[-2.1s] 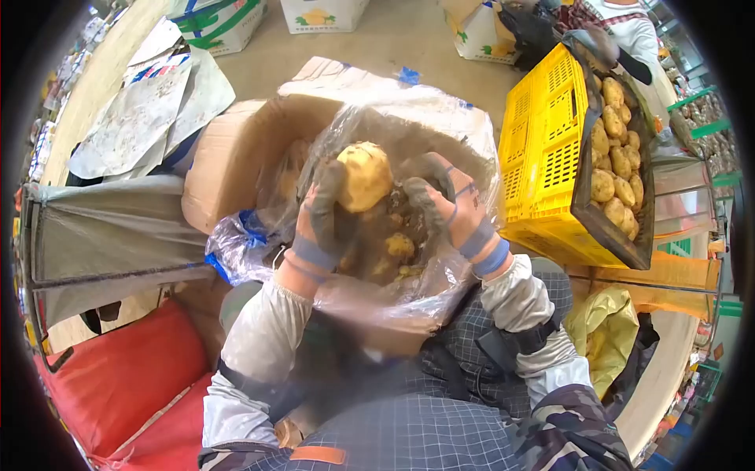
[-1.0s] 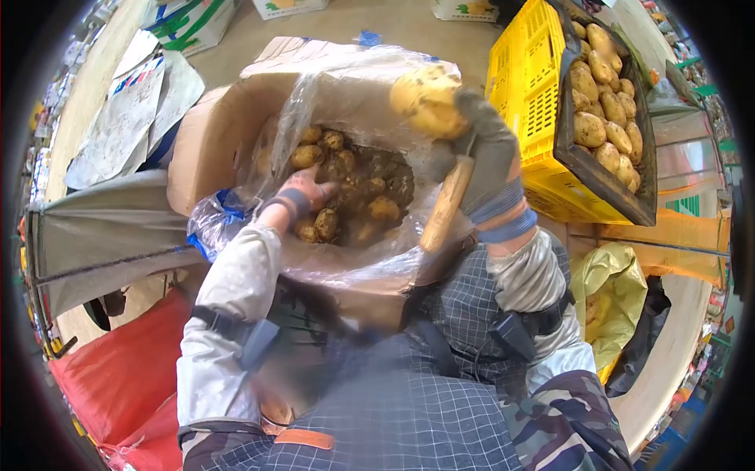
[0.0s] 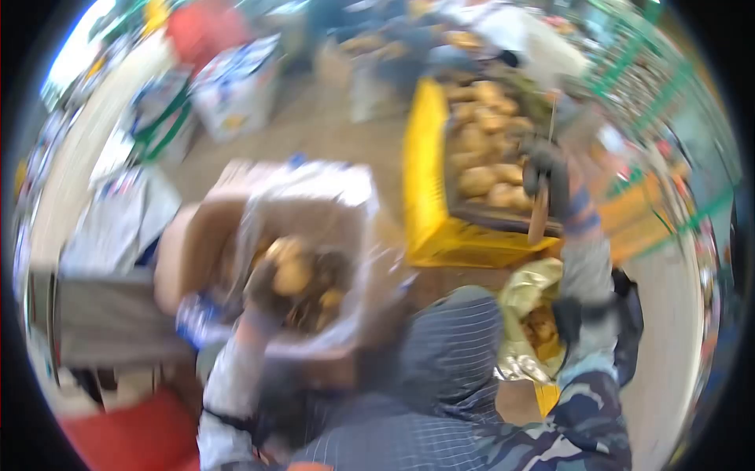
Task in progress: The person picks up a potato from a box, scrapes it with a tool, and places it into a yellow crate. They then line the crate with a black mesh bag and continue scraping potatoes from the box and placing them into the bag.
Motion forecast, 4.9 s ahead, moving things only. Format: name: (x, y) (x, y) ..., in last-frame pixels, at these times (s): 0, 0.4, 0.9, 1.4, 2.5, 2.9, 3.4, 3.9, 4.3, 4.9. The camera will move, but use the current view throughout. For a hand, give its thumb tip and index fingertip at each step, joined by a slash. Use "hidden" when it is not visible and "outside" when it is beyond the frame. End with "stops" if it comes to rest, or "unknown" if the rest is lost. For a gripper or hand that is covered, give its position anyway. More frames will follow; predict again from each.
wooden-handled knife: (545, 183) (461, 229) (365, 278) hidden (340, 281) (333, 311) (347, 286) (415, 230) (606, 131) (485, 173)
dirt-patched potato: (289, 264) (269, 267) (286, 269) (286, 264) (276, 257) (296, 252) (317, 224) (407, 173) (635, 106) hidden
small round potato: hidden hidden hidden hidden hidden hidden hidden hidden (294, 289) (271, 261)
left hand: (263, 262)/(297, 248) (262, 281)/(266, 245) (296, 287)/(273, 242) (262, 260)/(295, 252) (255, 248)/(278, 239) (291, 269)/(291, 256) (298, 292)/(285, 290) (306, 290)/(294, 289) (286, 277)/(303, 280) (268, 264)/(274, 246)
right hand: (536, 147)/(524, 142) (309, 276)/(313, 241) (312, 286)/(311, 257) (323, 271)/(328, 242) (301, 266)/(298, 249) (302, 267)/(304, 265) (326, 235)/(312, 243) (411, 178)/(400, 174) (635, 107)/(625, 101) (289, 276)/(303, 240)

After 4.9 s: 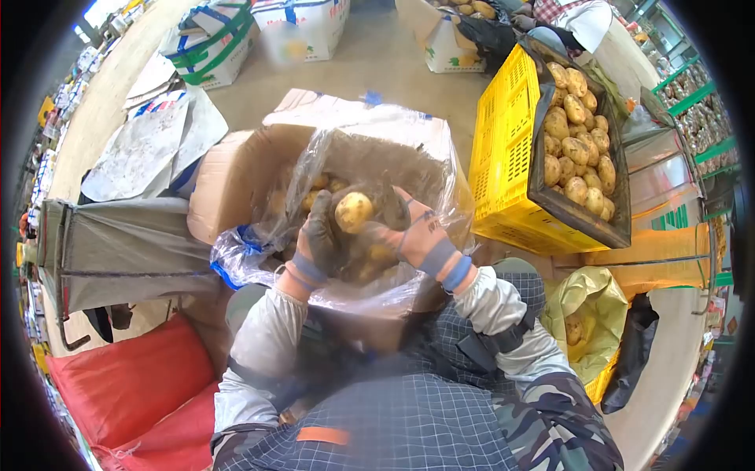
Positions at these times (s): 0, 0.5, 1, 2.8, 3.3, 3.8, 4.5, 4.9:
wooden-handled knife: (590, 175) (417, 195) (432, 185) hidden (241, 225) (451, 199) (426, 195) (410, 228)
small round potato: (353, 212) (402, 156) (417, 148) hidden hidden hidden hidden hidden
large oblong potato: hidden hidden hidden hidden hidden hidden (379, 202) (370, 219)
left hand: (351, 216)/(356, 193) (319, 227)/(316, 224) (348, 210)/(359, 222) (95, 420)/(80, 405) (321, 260)/(318, 252) (323, 210)/(322, 193) (372, 211)/(379, 192) (351, 220)/(348, 194)
right hand: (368, 231)/(386, 191) (389, 170)/(396, 161) (404, 158)/(412, 151) unknown

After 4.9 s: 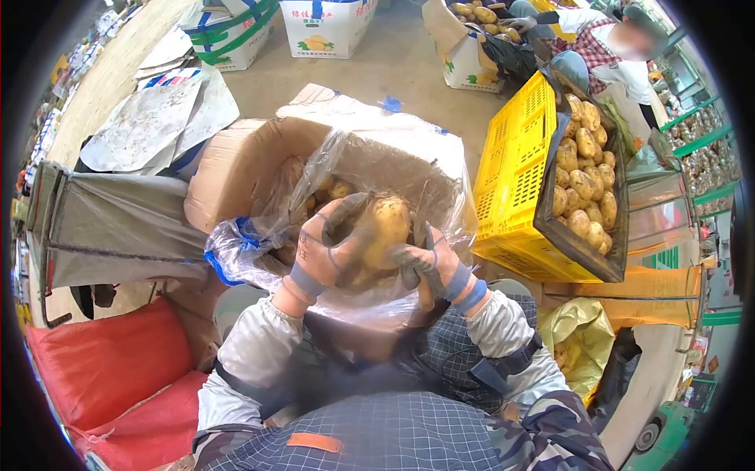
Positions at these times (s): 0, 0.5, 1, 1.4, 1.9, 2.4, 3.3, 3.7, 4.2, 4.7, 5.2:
wooden-handled knife: (422, 245) (434, 237) (437, 219) (440, 214) hidden hidden (434, 220) (530, 234) (595, 288) (626, 318) (482, 227)
large oblong potato: (383, 231) (404, 205) (394, 197) (373, 206) (370, 206) (363, 211) (384, 210) (508, 190) (585, 363) hidden hidden
left hand: (365, 230)/(364, 202) (346, 213)/(343, 202) (382, 226)/(377, 180) (360, 226)/(373, 189) (363, 227)/(361, 177) (328, 206)/(362, 208) (356, 201)/(370, 189) (360, 206)/(363, 209) (348, 246)/(353, 218) (319, 218)/(304, 188) (326, 247)/(324, 229)
right hand: (394, 251)/(398, 216) (414, 218)/(409, 205) (409, 215)/(421, 187) (411, 208)/(412, 192) (414, 225)/(425, 198) (408, 225)/(420, 199) (411, 208)/(404, 195) (524, 206)/(514, 190) (590, 369)/(592, 364) (615, 311)/(611, 305) (458, 216)/(454, 214)

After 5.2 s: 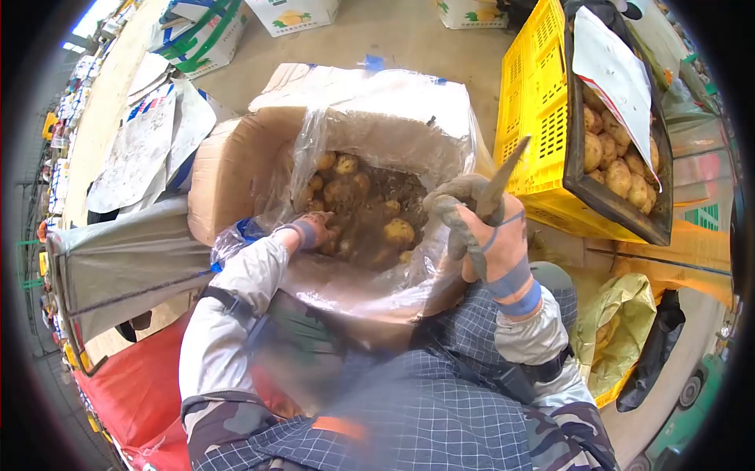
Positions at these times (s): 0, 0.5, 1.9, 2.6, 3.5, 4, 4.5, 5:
wooden-handled knife: (484, 212) (479, 186) (486, 207) (419, 215) (415, 228) (404, 210) (566, 229) (666, 248)
round yellow potato: hidden hidden (358, 169) (353, 225) (364, 213) (348, 220) (359, 219) (659, 206)
left hand: (335, 232)/(332, 212) (367, 169)/(355, 152) (347, 174)/(348, 153) (313, 220)/(349, 204) (352, 256)/(330, 193) (342, 276)/(329, 180) (359, 247)/(338, 183) (372, 241)/(378, 217)
right hand: (448, 202)/(444, 197) (438, 183)/(436, 181) (437, 217)/(446, 204) (386, 243)/(388, 194) (384, 244)/(377, 186) (383, 238)/(386, 192) (375, 239)/(390, 188) (660, 230)/(651, 209)

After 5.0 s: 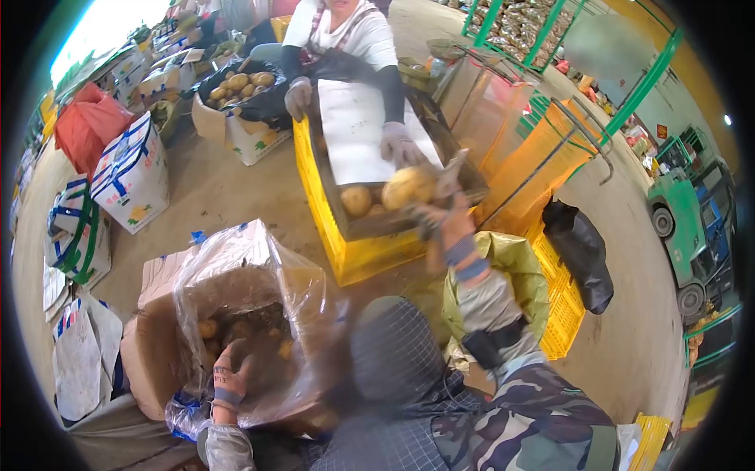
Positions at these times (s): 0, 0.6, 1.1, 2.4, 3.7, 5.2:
wooden-handled knife: (442, 206) (294, 320) (217, 376) hidden hidden (251, 347)
black mesh crate liner: (395, 221) (395, 221) (395, 221) (409, 217) (419, 208) (418, 200)
left hand: (249, 360)/(243, 343) (259, 360)/(251, 351) (227, 358)/(241, 355) (321, 233)/(315, 230) (413, 233)/(411, 235) (454, 197)/(455, 206)
right hand: (415, 205)/(412, 195) (373, 235)/(374, 219) (368, 246)/(362, 235) (487, 192)/(473, 194) (462, 207)/(459, 198) (456, 217)/(457, 191)

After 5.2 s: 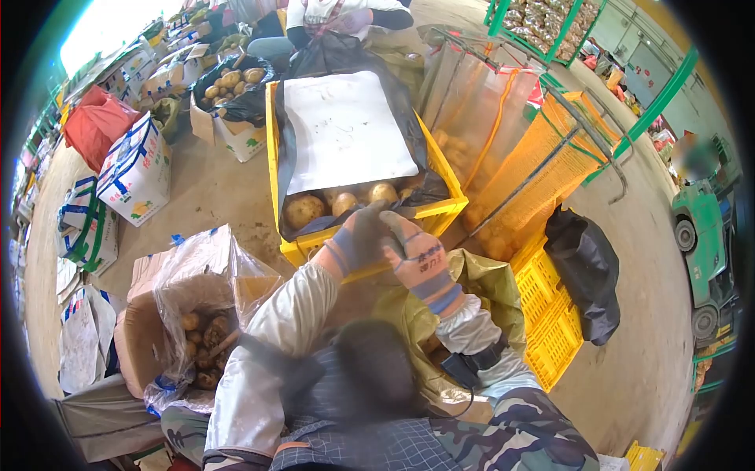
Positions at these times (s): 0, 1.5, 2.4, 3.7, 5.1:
black mesh crate liner: (372, 213) (367, 196) stops
folded yellow crate: (545, 312) (545, 312) hidden (559, 326) (485, 382)
black fabric bundle: (584, 271) (584, 271) (584, 271) (584, 271) (570, 305)
left hand: (397, 217)/(402, 227) (300, 269)/(321, 269) (226, 346)/(229, 341) (242, 359)/(251, 355) (251, 359)/(256, 352)
right hand: (385, 246)/(386, 215) (390, 48)/(389, 45) (330, 32)/(340, 24) (523, 357)/(534, 337) (471, 371)/(487, 348)

